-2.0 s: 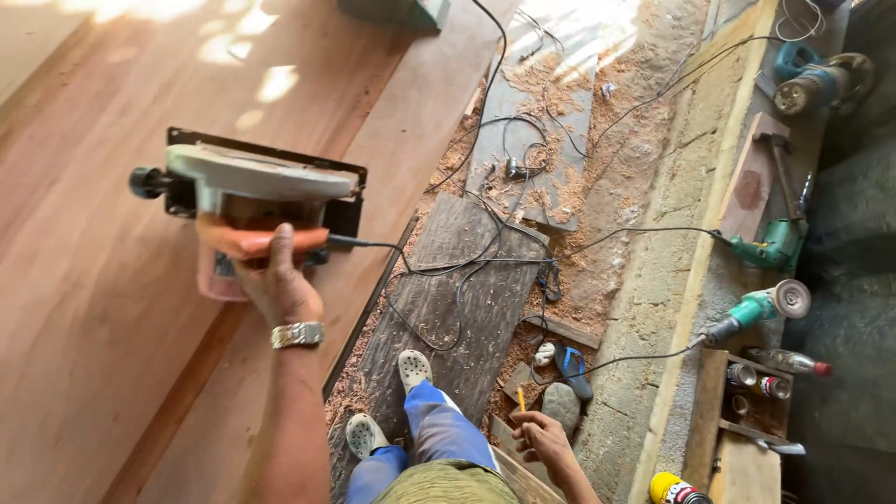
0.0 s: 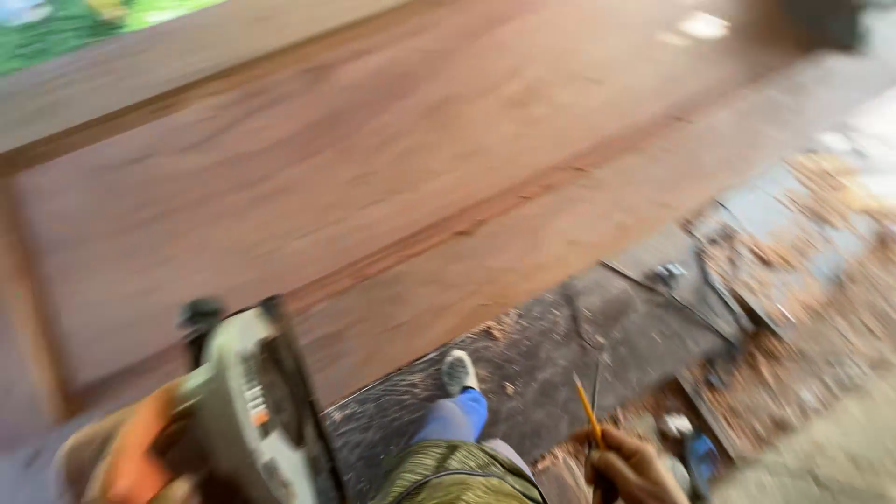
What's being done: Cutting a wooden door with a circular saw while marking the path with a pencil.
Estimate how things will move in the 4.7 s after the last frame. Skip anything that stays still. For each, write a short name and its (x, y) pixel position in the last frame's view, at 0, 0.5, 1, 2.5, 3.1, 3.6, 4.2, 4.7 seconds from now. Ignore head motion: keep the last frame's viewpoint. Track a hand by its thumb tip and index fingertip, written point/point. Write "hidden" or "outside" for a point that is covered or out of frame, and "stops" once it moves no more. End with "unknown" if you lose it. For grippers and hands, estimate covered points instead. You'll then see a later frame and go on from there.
yellow pencil: (589, 413) (506, 413) (444, 413) outside outside outside outside outside

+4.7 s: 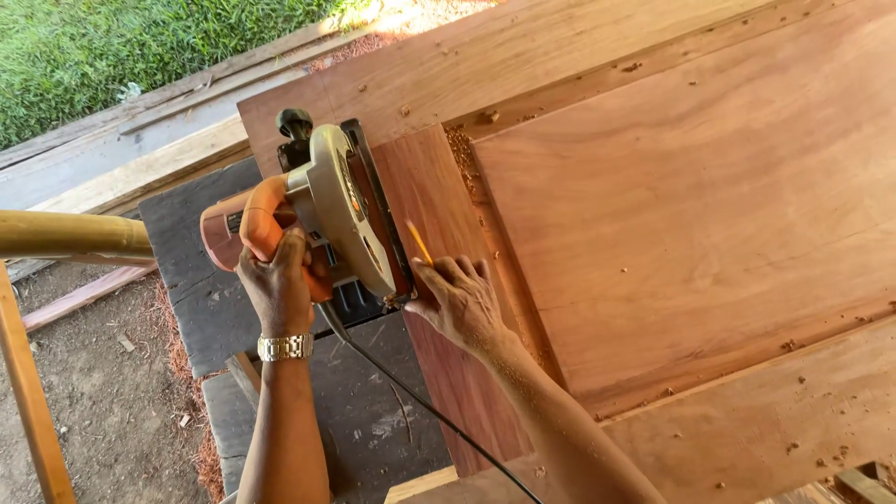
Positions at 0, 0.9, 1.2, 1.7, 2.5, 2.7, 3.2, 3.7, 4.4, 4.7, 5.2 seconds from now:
orange and silver circular saw: (314, 218) (315, 215) (314, 213) (314, 214) (315, 213) (315, 213) (316, 210) (314, 207) (312, 202) stops
yellow pencil: (421, 245) (409, 256) (409, 255) (408, 257) (409, 256) (409, 256) (410, 254) (410, 252) (409, 248) stops
left hand: (295, 230)/(292, 217) (301, 222)/(295, 223) (300, 222)/(294, 222) (301, 225)/(296, 223) (301, 223)/(297, 223) (302, 222)/(297, 222) (304, 219)/(299, 219) (303, 215)/(300, 220) (301, 210)/(295, 215) stops
right hand: (409, 307)/(416, 257) (408, 303)/(412, 270) (407, 301)/(411, 270) (408, 302)/(412, 274) (408, 300)/(412, 271) (408, 300)/(413, 271) (409, 298)/(413, 271) (408, 296)/(414, 267) (407, 294)/(412, 266) stops

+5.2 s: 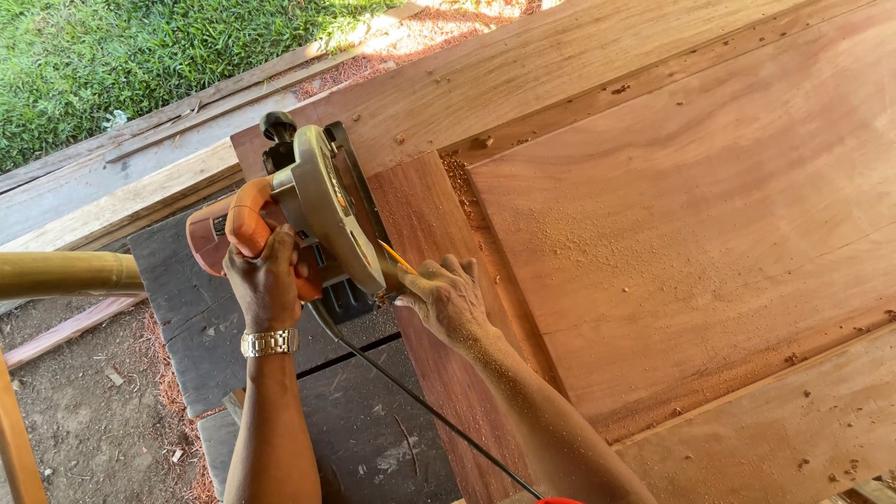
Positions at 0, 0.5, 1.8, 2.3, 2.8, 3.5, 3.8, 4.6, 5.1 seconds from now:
orange and silver circular saw: (298, 218) (296, 215) (295, 206) (293, 202) (293, 198) (292, 193) (291, 191) (292, 185) (291, 180)
yellow pencil: (398, 259) (397, 257) (395, 247) (395, 242) (394, 239) (394, 234) (394, 231) (393, 227) (392, 222)
left hand: (285, 226)/(282, 231) (284, 223)/(278, 227) (281, 210)/(277, 214) (280, 206)/(273, 210) (279, 201)/(272, 204) (277, 195)/(273, 200) (276, 192)/(272, 196) (277, 185)/(270, 184) (276, 179)/(270, 180)
right hand: (397, 303)/(400, 274) (396, 300)/(399, 274) (394, 292)/(399, 264) (391, 287)/(399, 261) (392, 284)/(397, 261) (391, 276)/(394, 252) (390, 272)/(395, 251) (388, 268)/(396, 248) (394, 261)/(395, 247)

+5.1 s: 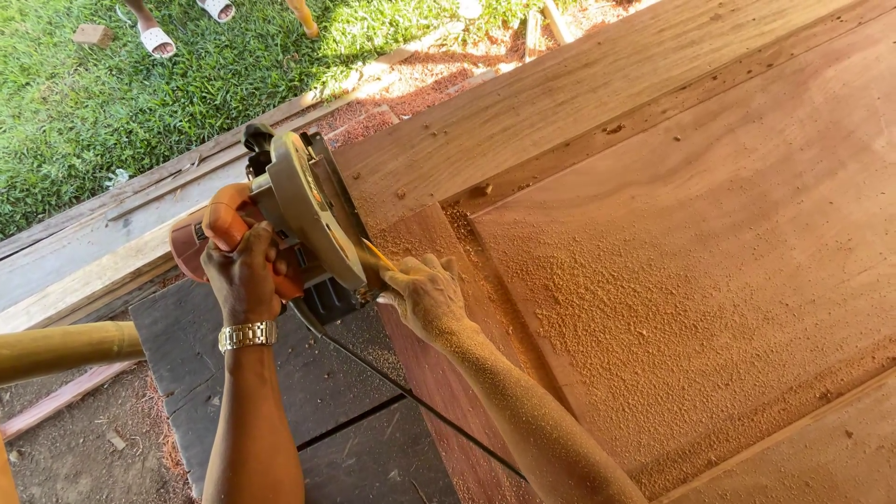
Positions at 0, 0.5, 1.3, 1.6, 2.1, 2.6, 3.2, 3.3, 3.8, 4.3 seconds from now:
orange and silver circular saw: (279, 223) (278, 222) (270, 213) (268, 209) (263, 201) (221, 186) (203, 482) outside outside outside
yellow pencil: (381, 256) (380, 255) (373, 242) (371, 239) (366, 228) (372, 203) (542, 382) (594, 435) outside outside
left hand: (264, 223)/(258, 223) (262, 220)/(258, 221) (254, 206)/(248, 212) (252, 202)/(247, 206) (250, 188)/(243, 181) (221, 211)/(207, 195) outside/(172, 501) outside outside outside
right hand: (384, 294)/(385, 281) (377, 293)/(382, 275) (370, 284)/(375, 262) (369, 282)/(374, 257) (365, 269)/(371, 244) (360, 267)/(372, 219) (547, 435)/(540, 405) (592, 472)/(583, 448) outside outside

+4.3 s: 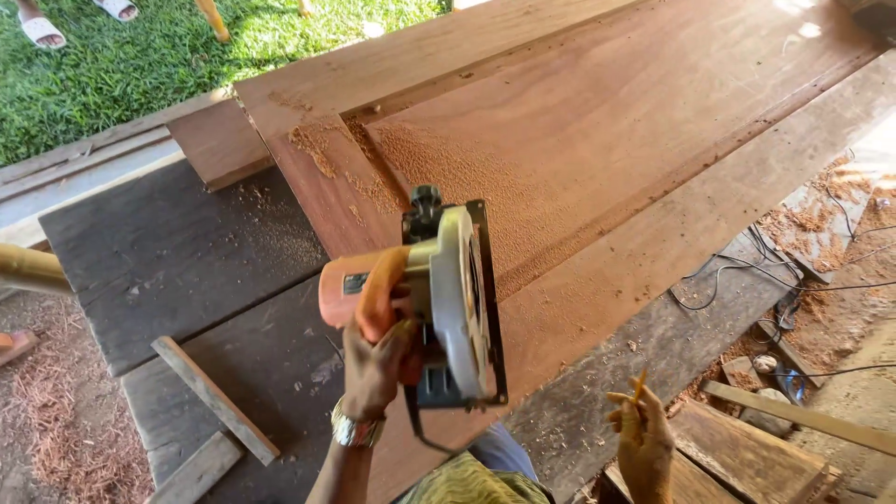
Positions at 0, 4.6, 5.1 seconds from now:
orange and silver circular saw: (424, 301) (452, 254) (452, 254)
square wooden offcut block: (220, 144) (215, 210) (233, 241)
left hand: (407, 327)/(405, 295) (267, 211)/(208, 192) (252, 250)/(224, 237)

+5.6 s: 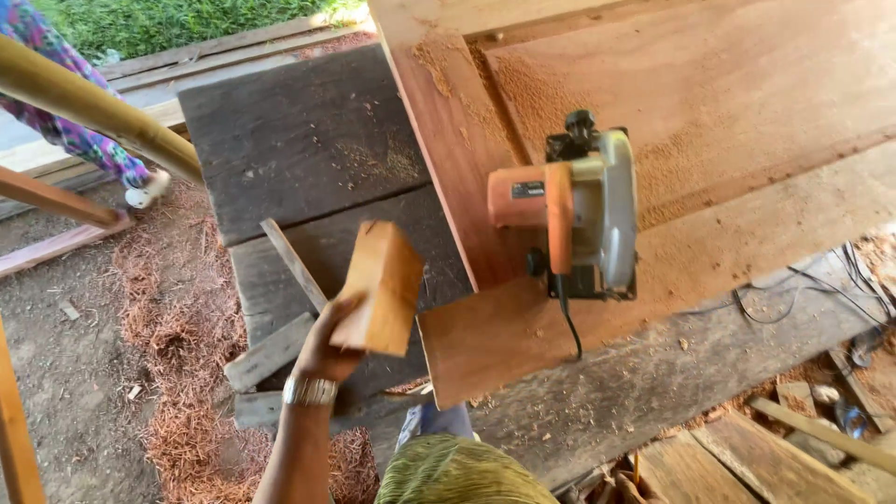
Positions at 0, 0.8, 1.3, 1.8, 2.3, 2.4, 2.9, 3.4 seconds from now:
yellow pencil: (636, 468) outside outside outside (500, 468) (437, 450) (337, 390) (339, 363)
square wooden offcut block: (379, 287) outside outside hidden hidden hidden hidden hidden
left hand: (339, 302)/(360, 291) (488, 465)/(492, 461) (407, 444)/(385, 415) (405, 456)/(394, 429) (311, 471)/(305, 470) (271, 452)/(248, 462) (45, 295)/(69, 309) (163, 352)/(174, 354)
right hand: (610, 483)/(605, 474) outside outside outside (489, 489)/(489, 477) (428, 474)/(438, 457) (324, 411)/(331, 401) (325, 382)/(334, 375)

